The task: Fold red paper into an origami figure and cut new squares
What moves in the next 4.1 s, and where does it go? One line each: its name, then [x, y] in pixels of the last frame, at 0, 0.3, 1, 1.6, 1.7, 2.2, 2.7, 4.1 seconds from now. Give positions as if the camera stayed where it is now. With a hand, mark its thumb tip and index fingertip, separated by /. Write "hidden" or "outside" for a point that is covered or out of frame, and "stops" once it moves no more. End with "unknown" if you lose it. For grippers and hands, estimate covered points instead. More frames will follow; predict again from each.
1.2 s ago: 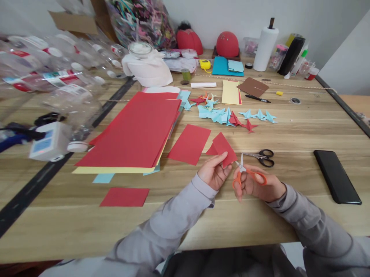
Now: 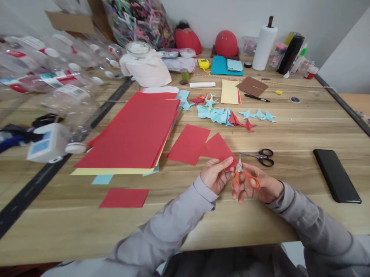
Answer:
left hand: [237, 158]/[230, 165] [236, 158]/[230, 164] [233, 157]/[229, 162] [235, 158]/[231, 163] [235, 158]/[232, 163] [234, 158]/[230, 163] [233, 157]/[229, 163] [225, 151]/[224, 152]
right hand: [250, 183]/[235, 174] [251, 179]/[236, 175] [256, 168]/[238, 179] [256, 171]/[237, 178] [257, 172]/[238, 178] [254, 175]/[237, 179] [252, 178]/[237, 180] [249, 182]/[238, 183]

